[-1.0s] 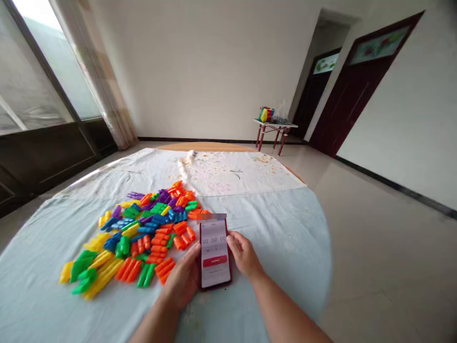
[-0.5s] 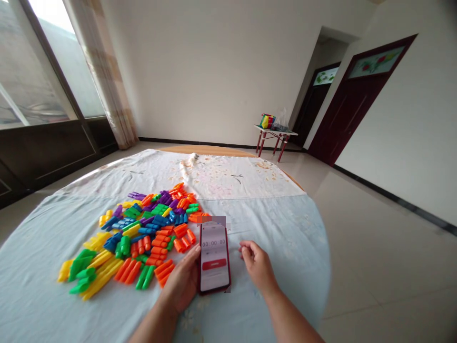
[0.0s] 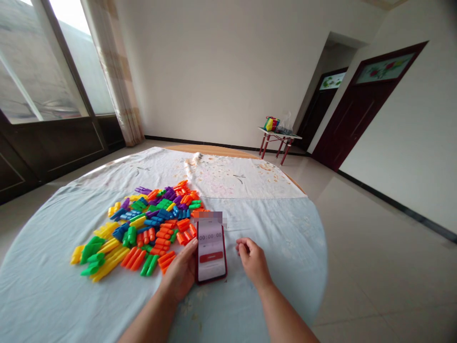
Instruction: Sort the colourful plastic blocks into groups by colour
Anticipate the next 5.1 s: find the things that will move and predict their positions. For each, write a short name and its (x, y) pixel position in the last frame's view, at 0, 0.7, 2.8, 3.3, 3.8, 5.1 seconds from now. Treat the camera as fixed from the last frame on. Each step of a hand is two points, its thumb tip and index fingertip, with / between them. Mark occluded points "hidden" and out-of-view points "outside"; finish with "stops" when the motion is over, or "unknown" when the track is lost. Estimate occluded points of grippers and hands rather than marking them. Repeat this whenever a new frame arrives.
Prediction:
smartphone in red case: (211, 248) (167, 263) hidden hidden hidden hidden
left hand: (201, 240)/(208, 234) (148, 261)/(161, 246) unknown
right hand: (241, 244)/(237, 244) (240, 248)/(236, 248) (235, 252)/(235, 250) (234, 247)/(231, 248) stops

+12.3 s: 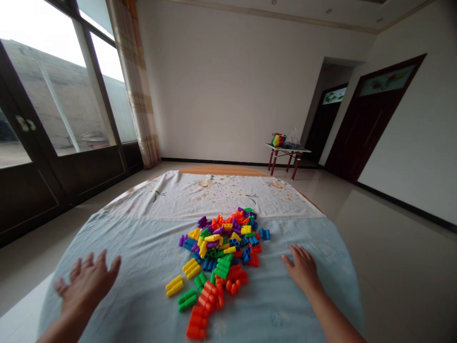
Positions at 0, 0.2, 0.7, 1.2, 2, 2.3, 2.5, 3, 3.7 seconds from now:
yellow plastic block: (230, 250) (230, 250) (230, 250) (230, 250) (230, 250) (230, 250) (230, 250) (230, 254) (252, 254)
blue plastic block: (264, 233) (264, 233) (264, 233) (264, 233) (255, 231) (247, 236) (258, 243) stops
left hand: (127, 253)/(117, 248) (173, 251)/(171, 241) (189, 253)/(191, 248) (162, 253)/(175, 249) (168, 253)/(179, 252) (169, 252)/(180, 251) (169, 251)/(181, 251) (169, 243)/(179, 245) (203, 254)/(205, 241)
right hand: (284, 255)/(288, 247) (267, 255)/(271, 243) (218, 292)/(225, 251) (250, 217)/(253, 211) (255, 220)/(255, 220) (243, 235)/(243, 229) (250, 241)/(247, 235) (231, 255)/(229, 248) (257, 252)/(253, 250)

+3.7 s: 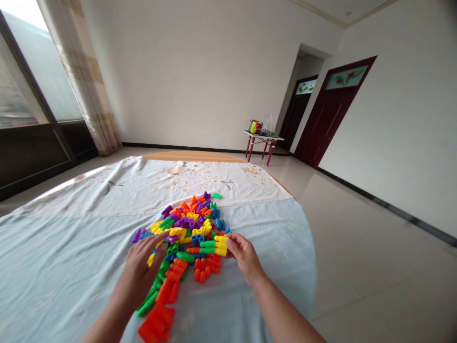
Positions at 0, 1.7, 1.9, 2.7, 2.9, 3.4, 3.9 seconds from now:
yellow plastic block: (221, 246) (238, 208) stops
blue plastic block: (228, 232) (228, 232) (228, 232) (230, 231) (230, 232) (232, 233) (235, 240)
right hand: (227, 241)/(225, 239) (241, 214)/(246, 207) (249, 226)/(253, 217) (225, 230)/(224, 224) (228, 236)/(227, 228) (230, 235)/(227, 229) (238, 246)/(226, 233)

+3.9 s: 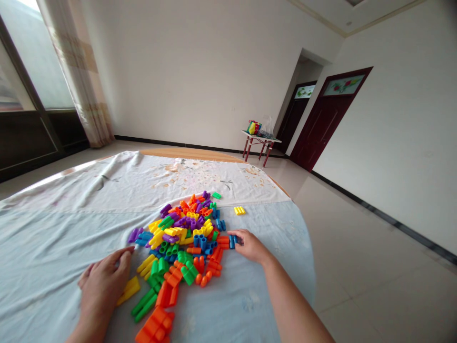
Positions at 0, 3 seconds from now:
blue plastic block: (235, 241) (269, 211)
right hand: (238, 246)/(226, 234) (264, 210)/(265, 204)

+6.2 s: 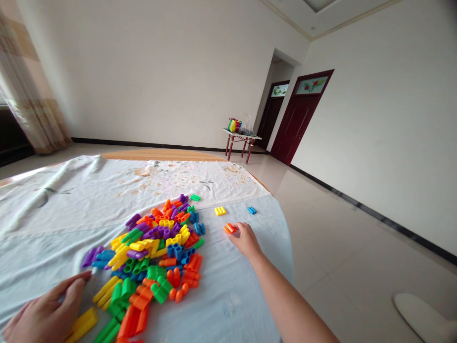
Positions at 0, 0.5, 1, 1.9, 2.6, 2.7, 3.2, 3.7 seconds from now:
right hand: (230, 234)/(231, 227) (229, 235)/(230, 229) (230, 234)/(232, 226) (227, 239)/(224, 230) (215, 251)/(210, 243) (203, 266)/(199, 255) (200, 272)/(194, 259) (198, 268)/(192, 258)

